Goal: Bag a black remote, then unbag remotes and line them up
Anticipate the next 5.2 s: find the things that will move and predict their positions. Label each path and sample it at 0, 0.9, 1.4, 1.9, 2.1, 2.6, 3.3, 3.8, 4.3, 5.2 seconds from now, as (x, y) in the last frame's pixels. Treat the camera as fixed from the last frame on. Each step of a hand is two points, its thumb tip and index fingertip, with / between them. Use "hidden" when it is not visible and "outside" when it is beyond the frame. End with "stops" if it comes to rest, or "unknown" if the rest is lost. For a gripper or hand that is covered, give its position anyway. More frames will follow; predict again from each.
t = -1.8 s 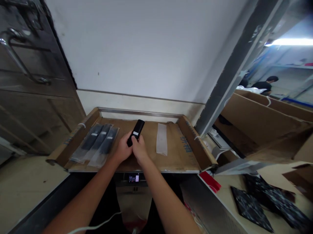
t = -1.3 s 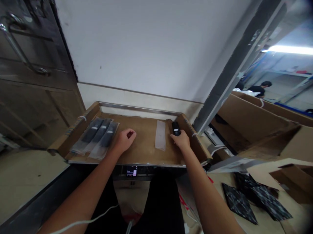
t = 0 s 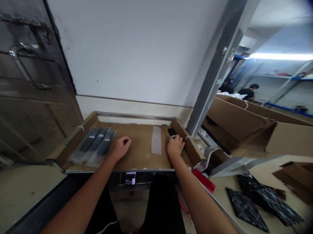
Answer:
black remote with white label: (106, 142) (120, 143) (122, 146) (122, 145) (122, 146) (123, 146) (124, 146) (130, 149) (137, 141) (131, 136)
translucent plastic sleeve: (102, 150) (116, 146) (116, 150) (115, 151) (115, 152) (116, 151) (117, 151) (122, 153) (132, 143) (135, 124)
left hand: (130, 140)/(130, 142) (122, 148)/(118, 143) (123, 149)/(121, 145) (123, 148)/(121, 144) (123, 148)/(121, 144) (125, 149)/(121, 144) (126, 149)/(122, 145) (132, 153)/(129, 149) (139, 146)/(137, 140) (134, 143)/(131, 139)
right hand: (172, 139)/(171, 139) (168, 141)/(168, 140) (169, 141)/(169, 139) (169, 141)/(168, 140) (169, 141)/(168, 140) (169, 141)/(168, 140) (169, 141)/(168, 140) (168, 139)/(167, 139) (146, 133)/(144, 138) (144, 115)/(145, 117)

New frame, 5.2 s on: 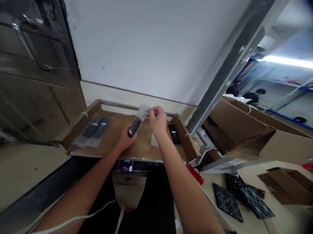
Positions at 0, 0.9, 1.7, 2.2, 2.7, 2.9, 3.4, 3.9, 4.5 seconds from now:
black remote with white label: (134, 127) (125, 123) (150, 127) (166, 133) stops
black remote with white label: (102, 127) (102, 127) (102, 127) (102, 127) (102, 127) (102, 127) (102, 127) (104, 126) (119, 130)
translucent plastic sleeve: (140, 116) (151, 133) (148, 132) stops
translucent plastic sleeve: (99, 132) (99, 132) (99, 132) (99, 132) (99, 132) (99, 132) (99, 132) (98, 135) (113, 133)
left hand: (136, 134)/(133, 130) (128, 130)/(127, 129) (140, 139)/(140, 128) (138, 136)/(138, 137) (137, 136)/(137, 138) (136, 134)/(136, 136) (137, 136)/(138, 136) (117, 125)/(116, 121) (120, 134)/(118, 125)
right hand: (150, 108)/(150, 111) (162, 119)/(161, 120) (150, 129)/(149, 129) (163, 140)/(165, 134) (165, 138)/(163, 136) (162, 137)/(160, 134) (153, 139)/(152, 138) (162, 136)/(159, 137) (162, 136)/(158, 140)

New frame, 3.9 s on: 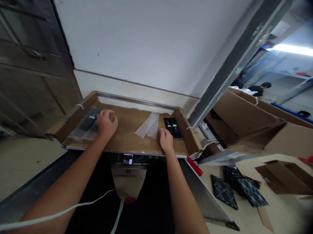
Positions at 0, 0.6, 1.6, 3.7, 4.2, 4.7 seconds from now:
black remote with white label: (101, 119) (117, 123) (137, 125) (124, 118) (124, 129) (123, 145)
translucent plastic sleeve: (95, 128) (112, 127) (132, 130) (151, 128) stops
left hand: (115, 118)/(114, 114) (119, 128)/(116, 118) (134, 133)/(142, 120) (128, 125)/(125, 123) unknown
right hand: (162, 129)/(159, 131) (162, 130)/(159, 134) (150, 123)/(147, 124) (166, 133)/(163, 135) unknown

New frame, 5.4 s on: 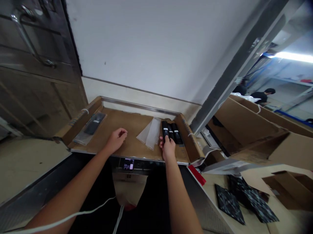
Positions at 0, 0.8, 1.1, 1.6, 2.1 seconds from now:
right hand: (166, 133)/(166, 137) (162, 136)/(166, 133) (163, 136)/(168, 133) (162, 137)/(165, 134) (155, 133)/(155, 130)

